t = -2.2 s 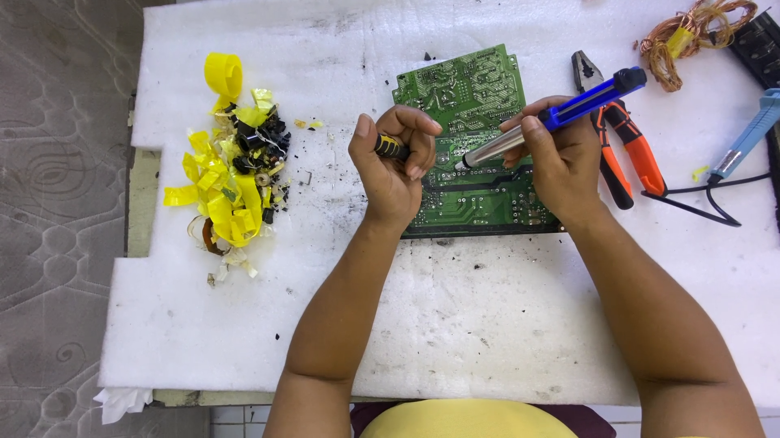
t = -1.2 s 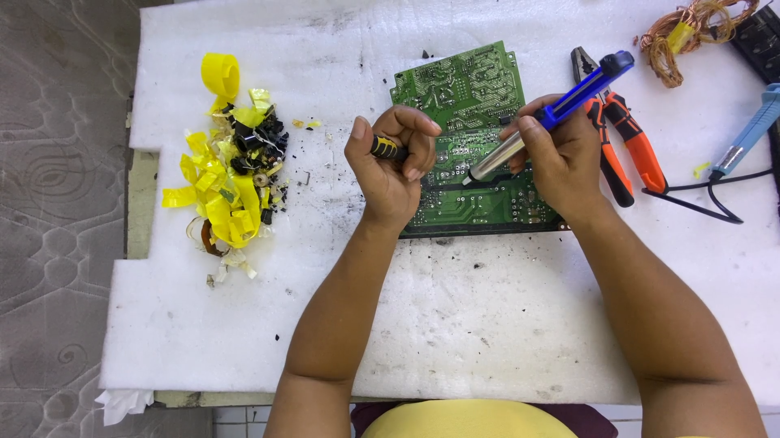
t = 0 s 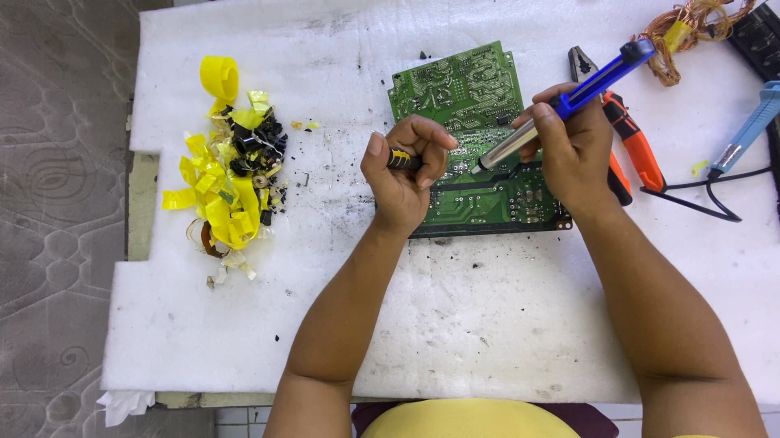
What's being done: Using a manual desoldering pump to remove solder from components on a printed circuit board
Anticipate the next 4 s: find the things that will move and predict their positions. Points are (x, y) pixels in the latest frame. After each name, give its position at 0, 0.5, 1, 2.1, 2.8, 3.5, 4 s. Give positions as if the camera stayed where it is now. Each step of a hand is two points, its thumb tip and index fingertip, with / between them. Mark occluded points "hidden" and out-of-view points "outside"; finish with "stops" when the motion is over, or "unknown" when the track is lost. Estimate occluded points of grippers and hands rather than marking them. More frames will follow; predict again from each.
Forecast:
blue and silver desoldering pump: (562, 107) (549, 113) (571, 138) (584, 131) (584, 130) (586, 127) (591, 124)
right hand: (540, 109)/(540, 103) (520, 117)/(525, 111) (545, 137)/(546, 132) (564, 125)/(559, 126) (569, 126)/(565, 121) (569, 121)/(563, 121) (574, 119)/(569, 117)

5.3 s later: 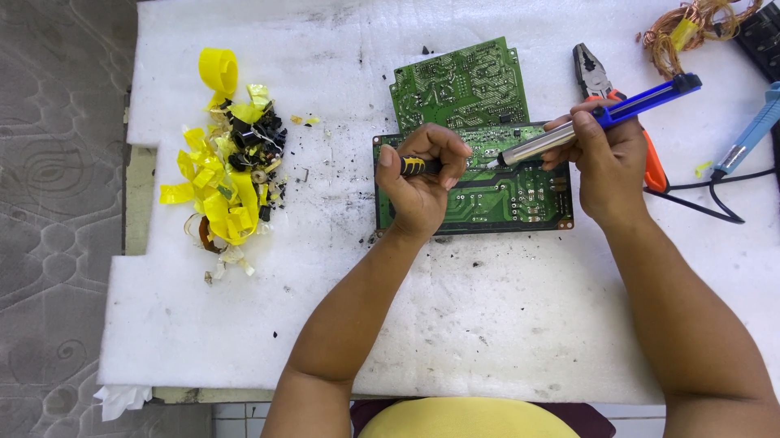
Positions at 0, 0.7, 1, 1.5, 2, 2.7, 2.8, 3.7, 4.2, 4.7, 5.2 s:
left hand: (386, 147)/(464, 157) (374, 147)/(456, 155) (377, 149)/(459, 156) (382, 151)/(464, 157) (382, 146)/(463, 154) (383, 130)/(461, 152) (384, 131)/(462, 151) (387, 139)/(467, 157) (386, 140)/(466, 157) (393, 151)/(474, 165) (392, 148)/(471, 163)

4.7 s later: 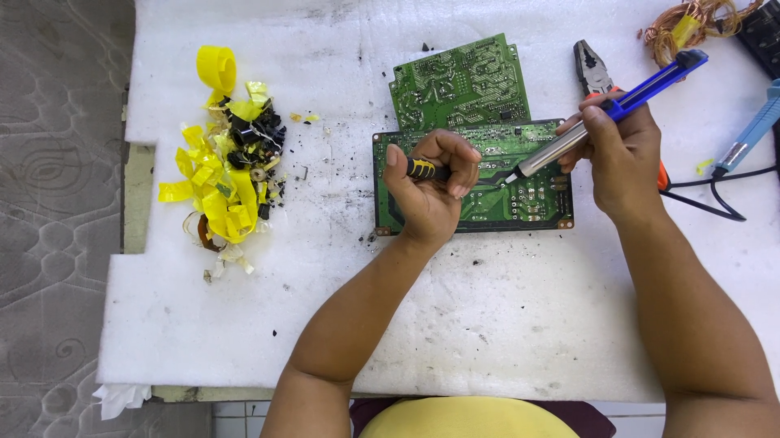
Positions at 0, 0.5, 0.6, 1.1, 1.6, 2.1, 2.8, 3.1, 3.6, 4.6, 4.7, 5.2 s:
blue and silver desoldering pump: (608, 112) (603, 115) (607, 112) (615, 110) (603, 117) (609, 114) (616, 111) (617, 112) (614, 112) (578, 164) (569, 166) (541, 178)
black and yellow screwdriver: (436, 173) (434, 169) (433, 169) (431, 164) (410, 148) (414, 146) (410, 145) (415, 148) (419, 151) (387, 139) (389, 140) (398, 144)
left hand: (393, 149)/(474, 163) (392, 145)/(471, 161) (391, 145)/(470, 160) (388, 140)/(466, 154) (356, 133)/(431, 137) (360, 132)/(437, 134) (358, 127)/(433, 136) (362, 133)/(437, 139) (370, 135)/(443, 144) (345, 101)/(426, 122) (348, 100)/(428, 123) (355, 104)/(443, 118)
right hand: (589, 109)/(587, 105) (583, 112)/(582, 108) (588, 110)/(585, 106) (598, 101)/(594, 100) (585, 111)/(583, 106) (593, 107)/(591, 101) (599, 104)/(595, 99) (600, 103)/(596, 100) (596, 105)/(591, 102) (550, 159)/(554, 147) (539, 165)/(539, 154) (515, 177)/(517, 165)

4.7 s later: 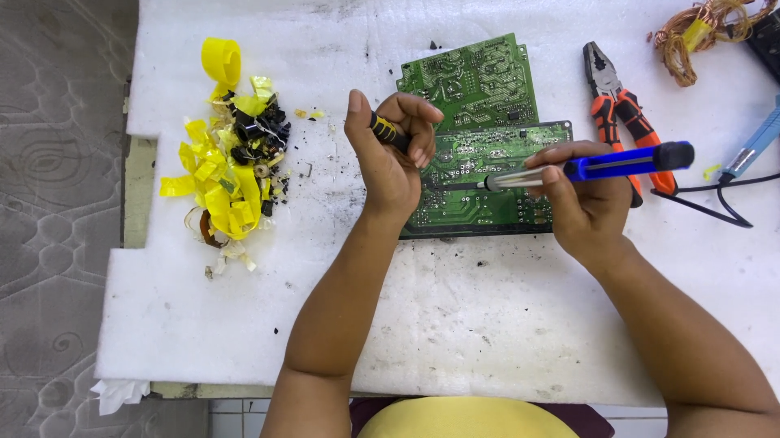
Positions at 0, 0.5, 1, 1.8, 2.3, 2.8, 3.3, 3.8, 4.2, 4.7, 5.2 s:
blue and silver desoldering pump: (578, 169) (550, 181) (538, 186) (530, 189) (545, 174) (542, 178) (548, 174) (541, 176) (530, 181) (548, 172) (550, 168)
left hand: (357, 98)/(438, 123) (364, 102)/(453, 118) (355, 98)/(444, 114) (350, 96)/(440, 111) (342, 102)/(433, 109) (345, 105)/(438, 114) (353, 108)/(440, 117) (330, 102)/(422, 108) (339, 102)/(429, 109) stops
right hand: (548, 168)/(548, 157) (523, 179)/(526, 166) (515, 185)/(518, 171) (502, 191)/(503, 174) (520, 175)/(519, 158) (518, 177)/(516, 162) (523, 173)/(522, 158) (517, 177)/(515, 163) (504, 184)/(502, 170) (523, 172)/(518, 159) (527, 165)/(523, 152)

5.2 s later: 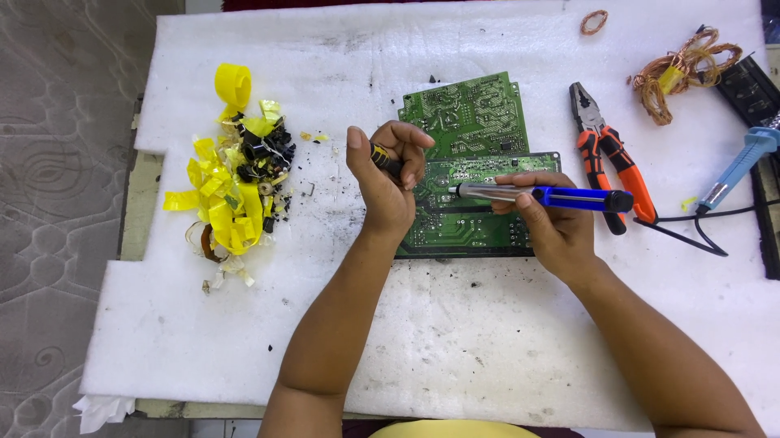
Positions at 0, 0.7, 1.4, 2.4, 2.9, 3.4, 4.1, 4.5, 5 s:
blue and silver desoldering pump: (540, 196) (574, 180) (569, 182) (566, 180) (570, 177) (586, 174) (564, 179) (572, 173) (580, 177)
right hand: (519, 192)/(515, 180) (553, 176)/(547, 171) (548, 179)/(543, 174) (552, 175)/(546, 166) (555, 171)/(551, 163) (569, 168)/(563, 161) (549, 174)/(543, 169) (558, 166)/(551, 163) (557, 172)/(555, 166)

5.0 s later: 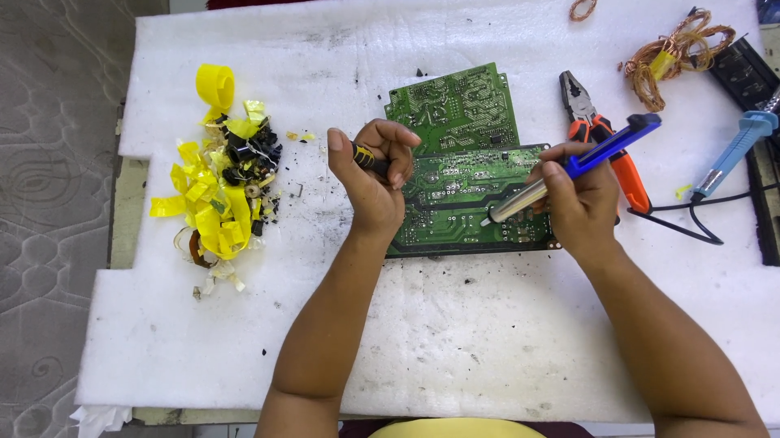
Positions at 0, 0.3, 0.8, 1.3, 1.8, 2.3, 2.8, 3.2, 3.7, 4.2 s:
blue and silver desoldering pump: (570, 169) (593, 158) (538, 182) (546, 176) (555, 169) (575, 156) (569, 158) (565, 161) (547, 169) (534, 175)
right hand: (548, 164)/(545, 158) (572, 150)/(572, 142) (510, 179)/(511, 176) (525, 172)/(520, 167) (539, 163)/(537, 159) (564, 148)/(555, 144) (554, 149)/(549, 151) (551, 155)/(550, 150) (530, 165)/(530, 151) (514, 179)/(514, 160)

